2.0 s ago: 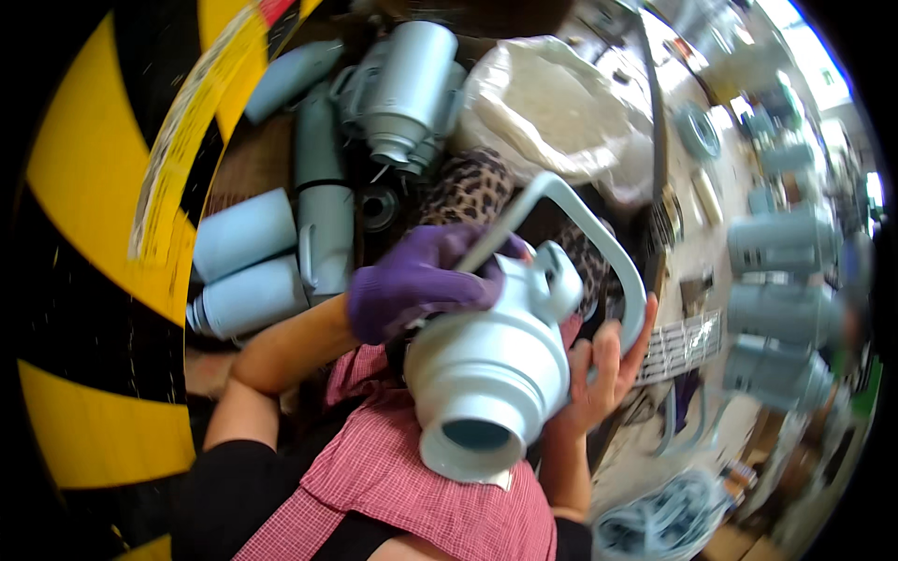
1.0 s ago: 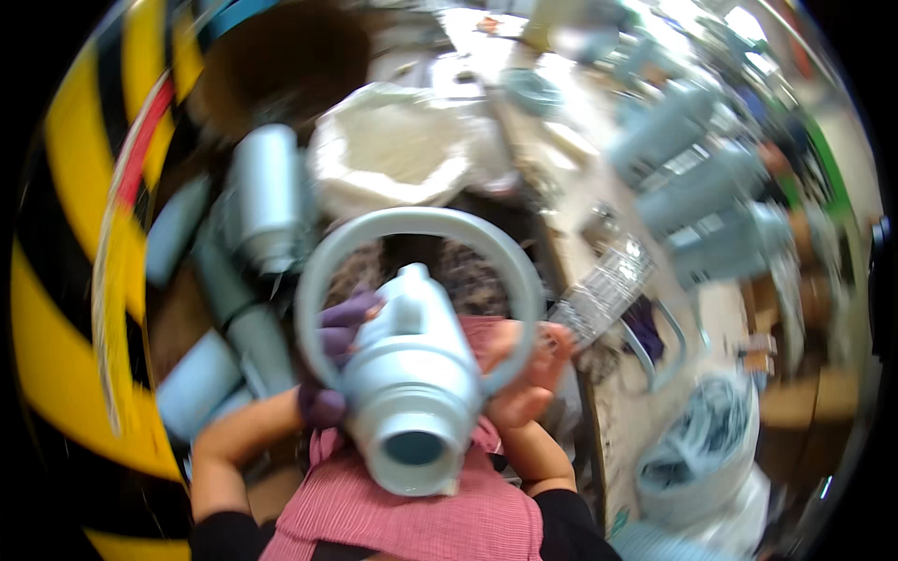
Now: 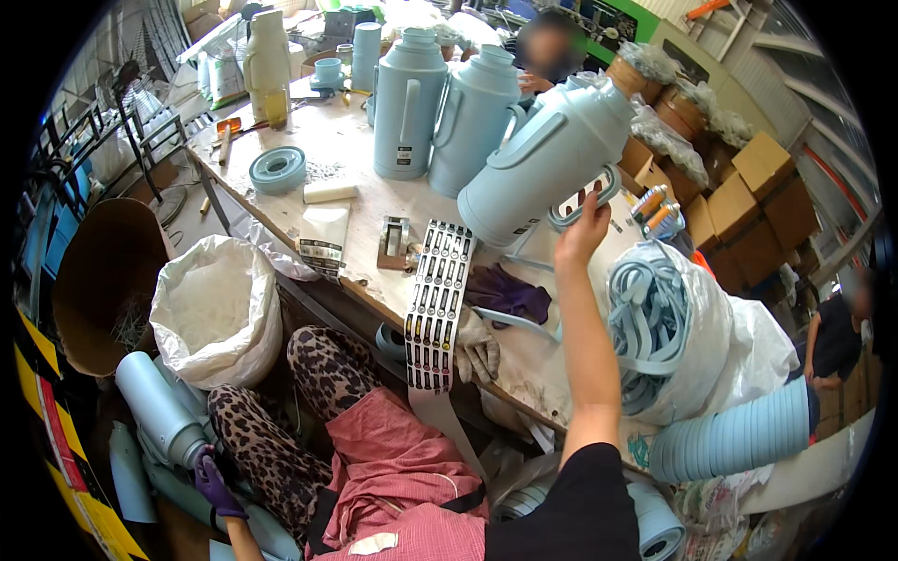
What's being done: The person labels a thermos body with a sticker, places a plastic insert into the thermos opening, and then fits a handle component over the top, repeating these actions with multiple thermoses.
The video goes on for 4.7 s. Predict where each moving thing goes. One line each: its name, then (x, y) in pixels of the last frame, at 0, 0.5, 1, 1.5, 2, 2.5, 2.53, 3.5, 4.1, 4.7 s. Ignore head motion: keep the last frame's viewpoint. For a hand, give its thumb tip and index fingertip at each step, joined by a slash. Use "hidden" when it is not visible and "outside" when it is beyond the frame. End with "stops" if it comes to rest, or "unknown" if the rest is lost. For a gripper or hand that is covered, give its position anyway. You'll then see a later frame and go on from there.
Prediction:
light blue thermos body: (264, 533) (264, 533) (240, 543) (187, 485) (265, 474) (246, 499) (244, 499) (51, 297) (71, 296) (132, 435)
light blue plastic sprue with stem: hidden hidden hidden (103, 464) (237, 392) (246, 462) (245, 463) (56, 314) hidden hidden
left hand: (204, 458)/(203, 447) (262, 559)/(255, 556) (267, 547)/(254, 552) (270, 504)/(251, 497) (247, 434)/(222, 364) (267, 500)/(225, 374) (269, 501)/(222, 374) (74, 305)/(35, 295) (92, 301)/(56, 293) (121, 517)/(98, 502)
right hand: (591, 191)/(593, 186) (518, 190)/(525, 173) (352, 415)/(347, 411) (237, 366)/(212, 317) (246, 428)/(216, 386) (265, 494)/(242, 462) (263, 494)/(240, 464) (200, 351)/(188, 348) (116, 313)/(107, 309) (221, 323)/(226, 318)

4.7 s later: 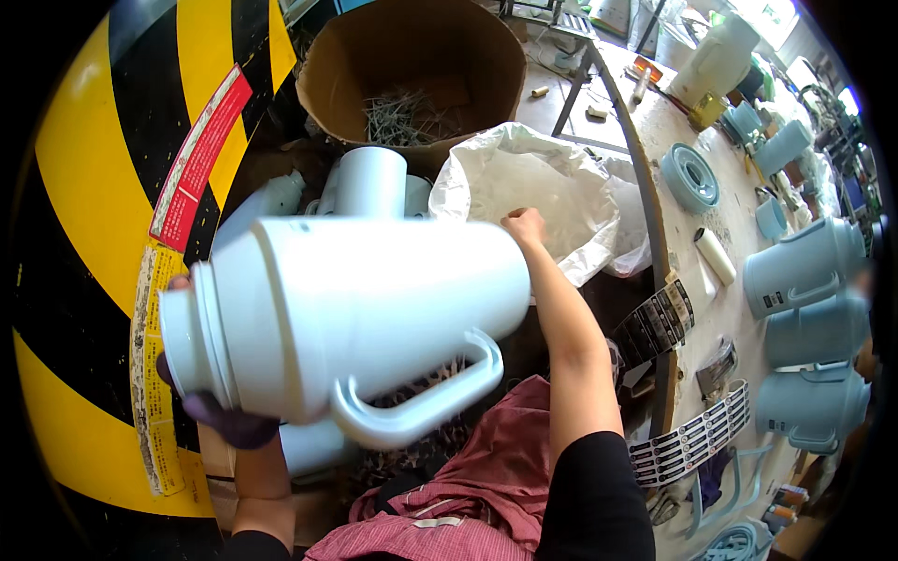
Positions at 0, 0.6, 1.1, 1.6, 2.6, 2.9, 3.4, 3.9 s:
light blue thermos body: (358, 316) (516, 445) (502, 477) (506, 446) (525, 453) (528, 452) (491, 471) (500, 400)
white sealing ring: hidden (629, 366) (510, 538) (509, 455) (532, 462) (532, 465) hidden hidden
left hand: (216, 372)/(187, 303) (502, 502)/(508, 487) (488, 507)/(510, 513) (512, 497)/(487, 453) (526, 482)/(514, 458) (527, 499)/(513, 470) (493, 521)/(459, 473) (540, 292)/(539, 277)
right hand: (505, 218)/(511, 218) (640, 361)/(628, 375) (528, 514)/(544, 497) (540, 445)/(540, 432) (539, 484)/(543, 473) (540, 503)/(540, 486) (679, 381)/(683, 355) (682, 309)/(696, 299)

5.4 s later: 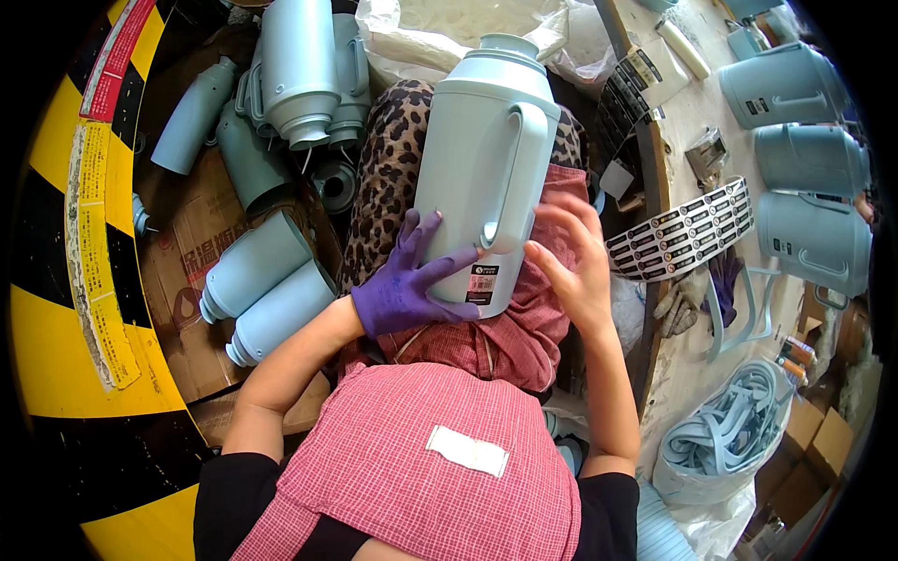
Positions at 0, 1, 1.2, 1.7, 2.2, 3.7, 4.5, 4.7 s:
light blue thermos body: (484, 180) (474, 193) (474, 193) (474, 193) (474, 193) (472, 202) (468, 208) (437, 201)
long strip of narrow black stickers: (681, 234) (691, 266) (700, 283) (694, 276) (689, 271) (696, 253) stops
narrow black sticker: hidden (664, 334) (664, 334) (658, 328) (648, 323) (492, 136) (427, 114) (417, 111)
left hand: (451, 313)/(465, 291) (591, 321)/(592, 281) (593, 331)/(593, 324) (598, 320)/(602, 319) (599, 327)/(608, 325) (482, 135)/(454, 139) (466, 127)/(460, 71) (439, 25)/(452, 2)
right hand: (498, 253)/(517, 219) (618, 328)/(625, 318) (616, 342)/(639, 333) (617, 344)/(624, 337) (620, 345)/(630, 337) (513, 146)/(520, 152) (620, 270)/(623, 250) (612, 427)/(611, 421)

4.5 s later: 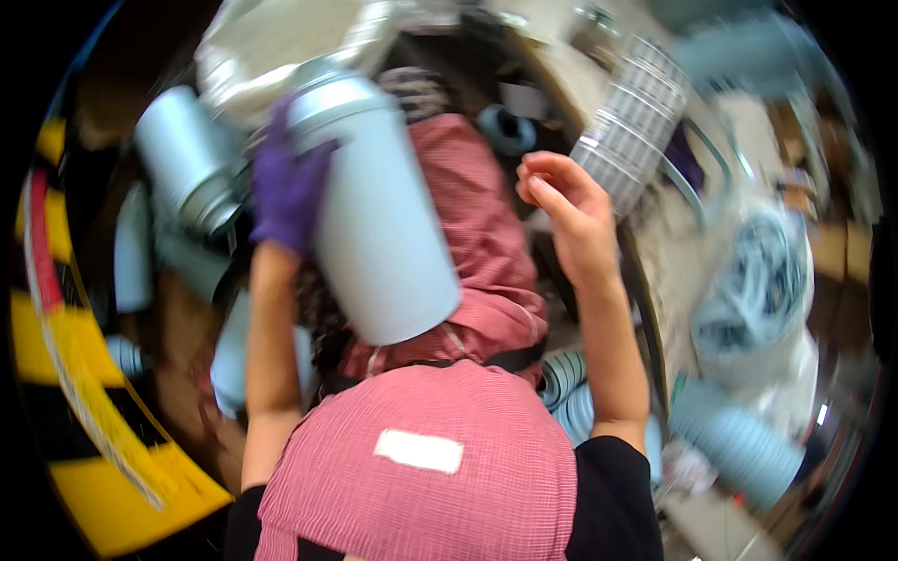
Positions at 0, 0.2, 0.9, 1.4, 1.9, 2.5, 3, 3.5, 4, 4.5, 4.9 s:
light blue thermos body: (372, 208) (353, 212) (300, 97) (263, 157) (405, 229) (379, 221) (401, 225) (315, 240) (285, 273) (338, 319) (397, 348)
light blue U-shaped carry handle: (716, 203) (716, 203) (716, 203) (716, 203) (716, 203) (716, 203) (716, 203) (716, 203) (821, 175) outside (319, 154)
round light blue base cap: hidden (611, 406) (670, 368) (502, 316) (671, 295) (663, 282) (656, 277) (491, 245) (462, 232) hidden hidden
narrow black sticker: (295, 146) (290, 147) (184, 193) (225, 276) (266, 357) (252, 352) (295, 326) (220, 326) hidden hidden hidden
left hand: (327, 138)/(296, 95) (264, 65)/(267, 37) (185, 142)/(190, 120) (212, 260)/(210, 233) (266, 247)/(258, 228) (207, 238)/(214, 209) (222, 224)/(229, 203) (124, 243)/(135, 181) (197, 406)/(126, 316) (395, 433)/(287, 387) (273, 332)/(281, 255)
right hand: (541, 190)/(536, 169) (629, 345)/(627, 339) (670, 364)/(687, 337) (504, 364)/(497, 324) (630, 350)/(661, 260) (742, 237)/(659, 55) (705, 213)/(625, 84) (684, 202)/(695, 183) (752, 247)/(771, 247) (517, 150)/(514, 64) (501, 205)/(494, 132)

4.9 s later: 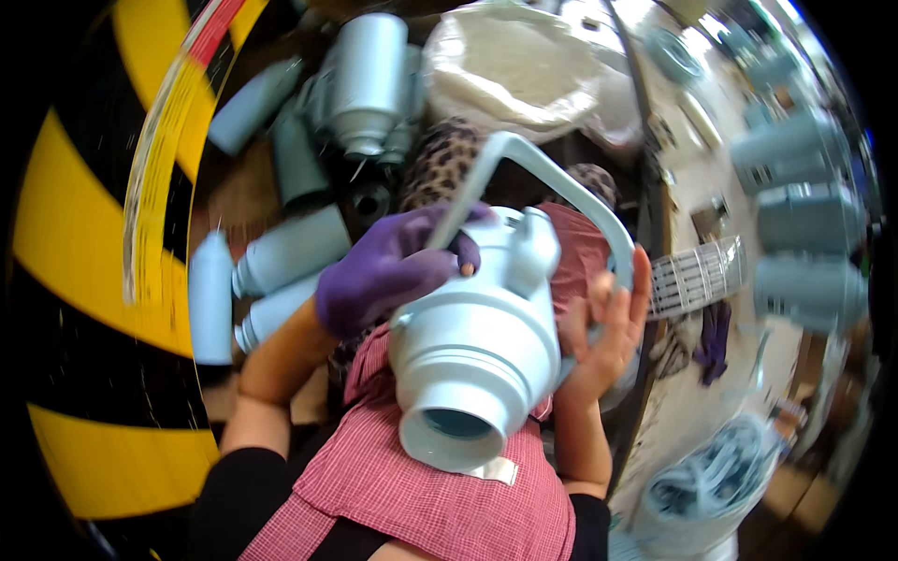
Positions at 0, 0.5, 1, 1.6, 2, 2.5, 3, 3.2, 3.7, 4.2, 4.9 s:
light blue thermos body: (474, 344) (484, 339) (463, 337) (733, 199) (819, 313) hidden hidden hidden hidden hidden hidden
light blue thermos body: (292, 250) (292, 250) (292, 250) (292, 250) (292, 250) (292, 250) (288, 227) (338, 208) (422, 232) (488, 245) outside
light blue U-shaped carry handle: (564, 182) (567, 182) (581, 156) (671, 104) (817, 274) hidden hidden hidden hidden hidden hidden
round light blue base cap: hidden hidden hidden (575, 207) (764, 272) hidden hidden hidden hidden hidden hidden
light blue plastic sprue with stem: hidden hidden hidden hidden hidden hidden hidden (326, 230) (396, 182) (505, 290) outside
left hand: (439, 257)/(460, 215) (458, 285)/(481, 266) (440, 301)/(481, 256) (427, 159)/(438, 138) (348, 201)/(353, 196) (314, 274)/(297, 262) (308, 255)/(309, 251) (320, 271)/(306, 255) (339, 250)/(354, 91) (480, 343)/(542, 117) unknown
right hand: (618, 292)/(636, 247) (618, 314)/(655, 264) (619, 354)/(670, 289) (752, 264)/(744, 242) (798, 338)/(800, 349) (794, 272)/(806, 277) (470, 274)/(458, 244) (367, 272)/(361, 261) (562, 265)/(576, 242) (492, 291)/(501, 255) (612, 56)/(626, 5)

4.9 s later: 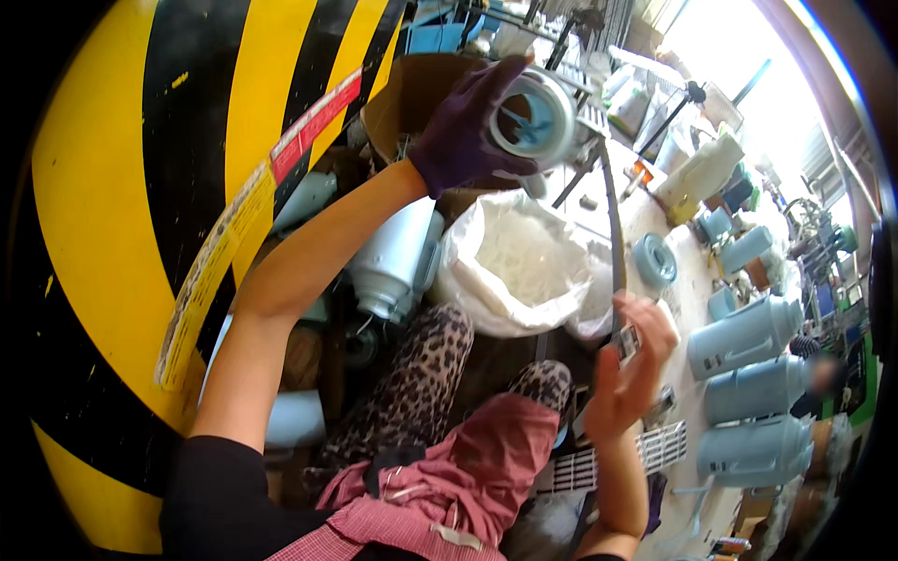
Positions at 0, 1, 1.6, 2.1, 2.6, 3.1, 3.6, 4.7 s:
light blue thermos body: (533, 119) (513, 367) (519, 404) (510, 410) (511, 413) (520, 427) (519, 423) (486, 396)
white sealing ring: hidden (560, 280) (536, 445) (514, 415) (522, 423) (528, 431) (532, 440) hidden
left hand: (543, 181)/(536, 63) (484, 431)/(482, 380) (511, 448)/(501, 374) (505, 439)/(495, 410) (517, 458)/(501, 411) (514, 462)/(509, 427) (520, 466)/(509, 440) (524, 303)/(519, 309)
right hand: (605, 347)/(629, 307) (555, 285)/(557, 283) (541, 416)/(538, 399) (530, 418)/(528, 398) (535, 458)/(541, 441) (538, 442)/(543, 437) (535, 462)/(539, 457) (629, 354)/(640, 352)

